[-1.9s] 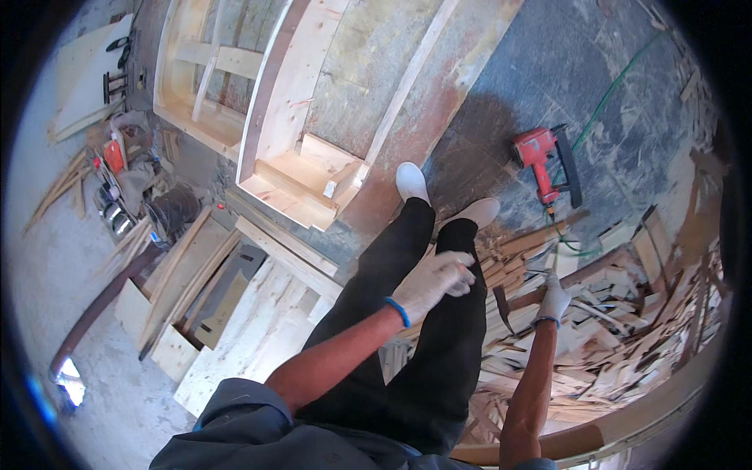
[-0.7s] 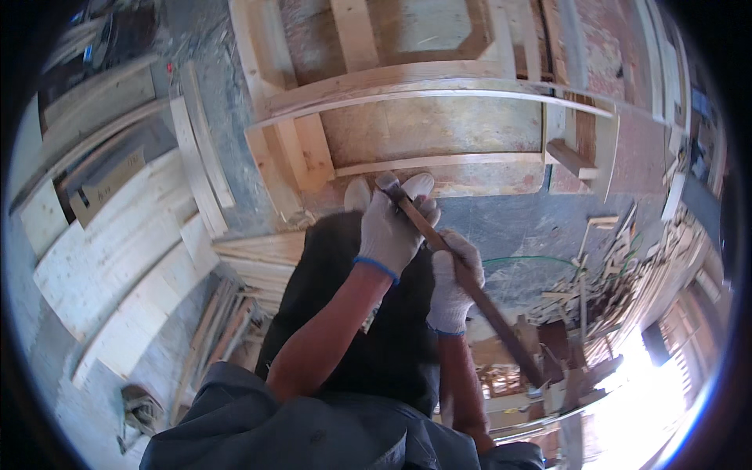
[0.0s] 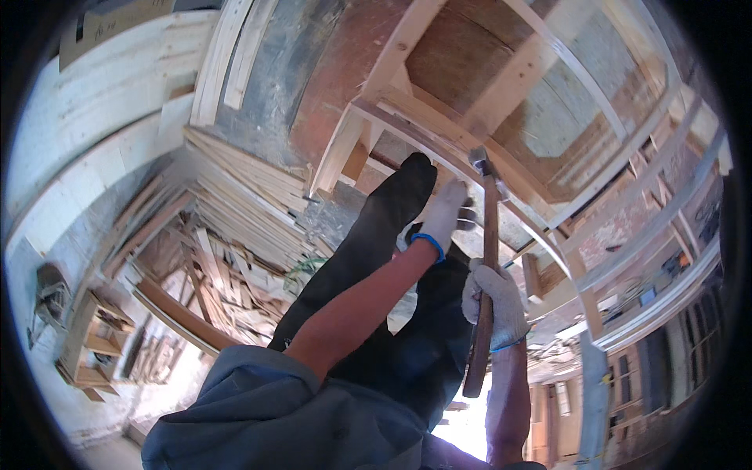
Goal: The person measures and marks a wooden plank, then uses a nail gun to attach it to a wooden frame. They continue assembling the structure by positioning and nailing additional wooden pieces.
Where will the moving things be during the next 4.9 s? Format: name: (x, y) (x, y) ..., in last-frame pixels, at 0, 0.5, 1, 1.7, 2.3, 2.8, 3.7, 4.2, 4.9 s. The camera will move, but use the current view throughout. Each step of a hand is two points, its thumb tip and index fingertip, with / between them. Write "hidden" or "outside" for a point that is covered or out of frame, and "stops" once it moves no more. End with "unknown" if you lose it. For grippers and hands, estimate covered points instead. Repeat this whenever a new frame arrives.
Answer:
wooden-handled hammer: (490, 253) (530, 87) (412, 28) (376, 2) (416, 42) (407, 26) (536, 248) (466, 297) (469, 269)
left hand: (461, 185)/(463, 186) (465, 152)/(460, 150) (475, 153)/(469, 150) (480, 154)/(472, 149) (476, 155)/(469, 149) (474, 154)/(467, 148) (440, 161)/(444, 162) (430, 137)/(435, 143) (478, 160)/(470, 145)
right hand: (480, 271)/(472, 267) (516, 130)/(528, 133) (393, 21)/(395, 9) (349, 16)/(345, 6) (389, 32)/(386, 21) (394, 15)/(380, 6) (524, 252)/(524, 259) (475, 308)/(468, 315) (474, 279)/(469, 278)

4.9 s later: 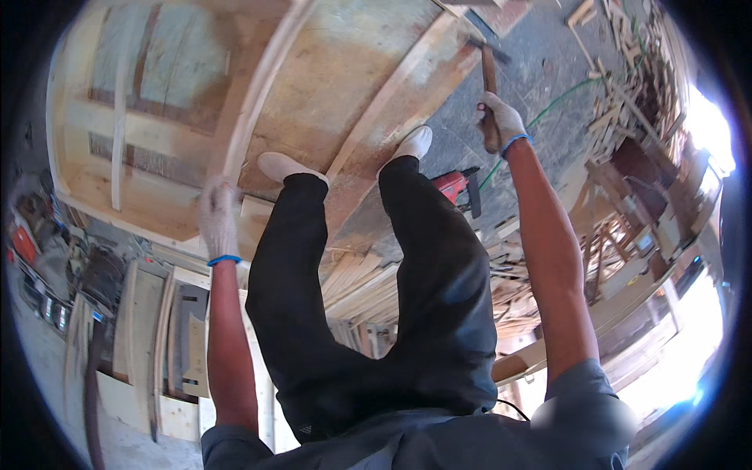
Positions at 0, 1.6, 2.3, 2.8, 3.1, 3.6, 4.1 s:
wooden-handled hammer: (489, 85) (467, 68) stops
red pneumatic nail gun: (456, 188) (474, 199) (582, 93) outside outside outside outside
left hand: (223, 187)/(225, 183) (250, 60)/(229, 68) (341, 29)/(328, 26) outside outside outside outside
right hand: (481, 97)/(479, 104) (471, 218)/(472, 218) (589, 113)/(589, 110) outside outside outside outside

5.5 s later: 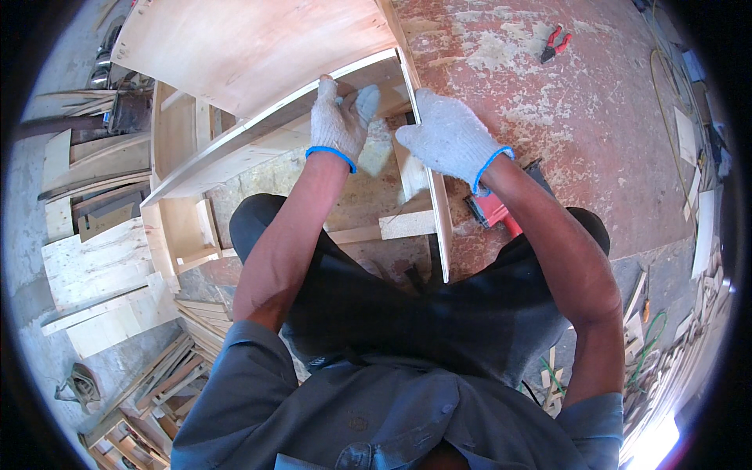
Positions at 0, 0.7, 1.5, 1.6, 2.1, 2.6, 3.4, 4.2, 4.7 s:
left hand: (323, 75)/(343, 84) (328, 74)/(350, 83) (329, 73)/(350, 81) (328, 73)/(351, 81) (326, 75)/(352, 84) (328, 74)/(352, 82) (317, 77)/(340, 76) (331, 65)/(319, 54) (326, 60)/(312, 50)
right hand: (404, 131)/(421, 116) (407, 131)/(428, 119) (410, 132)/(431, 119) (409, 132)/(430, 119) (407, 135)/(424, 126) (407, 135)/(431, 118) (484, 142)/(499, 117) (491, 324)/(485, 320) (495, 321)/(490, 325)

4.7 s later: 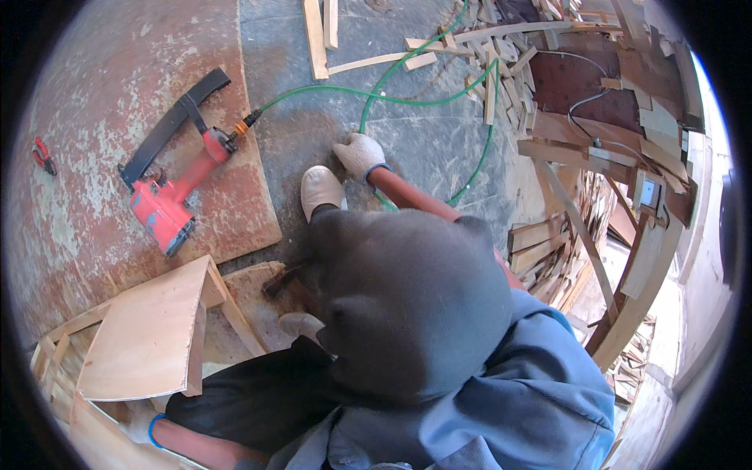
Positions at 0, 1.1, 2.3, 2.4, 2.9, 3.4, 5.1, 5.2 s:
small thin wood chip: hidden hidden (340, 39) (284, 36) (71, 342) (111, 399) (112, 388) (111, 386)
left hand: (120, 390)/(120, 400) (141, 434)/(142, 441) (128, 405)/(130, 405) (123, 403)/(121, 392) (119, 401)/(112, 368) (117, 399)/(114, 385) (122, 385)/(116, 367) (120, 382)/(114, 364)
right hand: (338, 147)/(348, 148) (473, 107)/(476, 101) (342, 47)/(334, 25) (289, 39)/(279, 20) (78, 357)/(87, 329) (113, 406)/(110, 384) (114, 390)/(108, 381) (115, 392)/(108, 378)

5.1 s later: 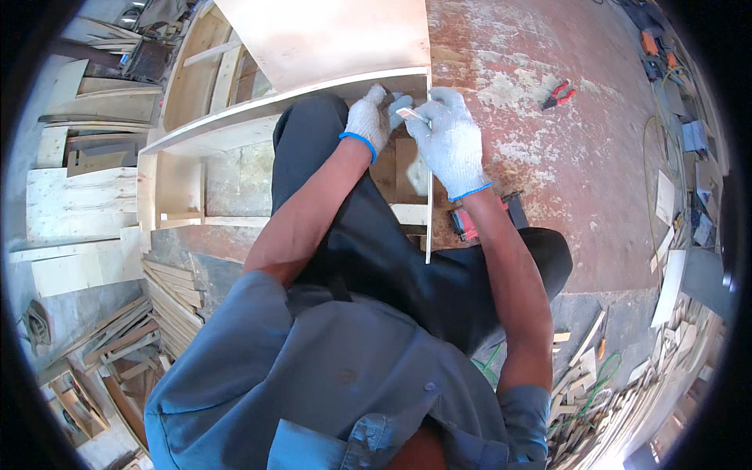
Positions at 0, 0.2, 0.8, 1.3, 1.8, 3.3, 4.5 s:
small thin wood chip: (411, 115) (414, 117) (418, 119) (398, 93) (442, 91) hidden (422, 121)
left hand: (376, 87)/(390, 89) (381, 88)/(394, 90) (408, 123)/(414, 105) (387, 98)/(388, 92) (429, 94)/(433, 93) (371, 68)/(391, 82) (378, 96)/(384, 89)
right hand: (411, 119)/(418, 114) (410, 119)/(419, 117) (420, 123)/(423, 117) (428, 113)/(442, 103) (448, 99)/(448, 98) (406, 137)/(417, 138) (417, 123)/(419, 130)

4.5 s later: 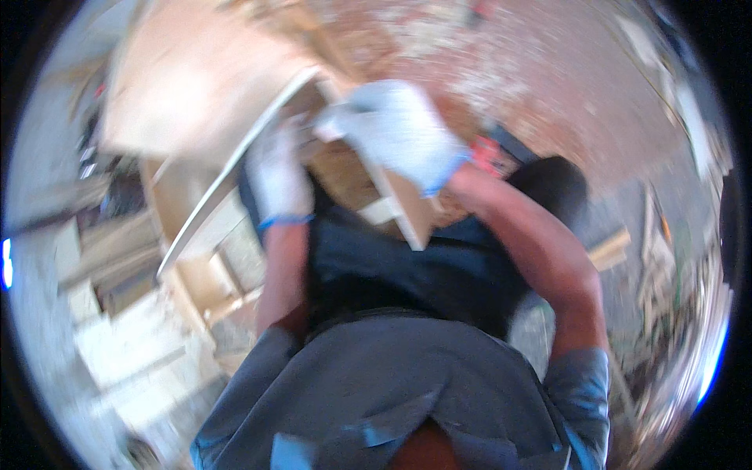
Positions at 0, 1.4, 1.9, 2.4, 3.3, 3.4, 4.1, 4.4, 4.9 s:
small thin wood chip: (327, 127) (291, 113) hidden hidden hidden hidden hidden hidden hidden
short wooden plank: (609, 247) (610, 230) (326, 143) (331, 146) (330, 150) stops
left hand: (286, 130)/(292, 118) (283, 122)/(287, 112) (303, 148)/(311, 138) (308, 126)/(323, 127) (304, 126)/(317, 135) (303, 126)/(316, 134) (303, 123)/(313, 138) (306, 123)/(317, 135) (304, 117)/(318, 126)
right hand: (319, 133)/(333, 135) (592, 234)/(606, 241) (376, 214)/(393, 185) (357, 204)/(374, 165) (349, 216)/(365, 162) (349, 216)/(365, 161) (332, 201)/(355, 156) (331, 169)/(357, 148) (330, 165)/(354, 149)

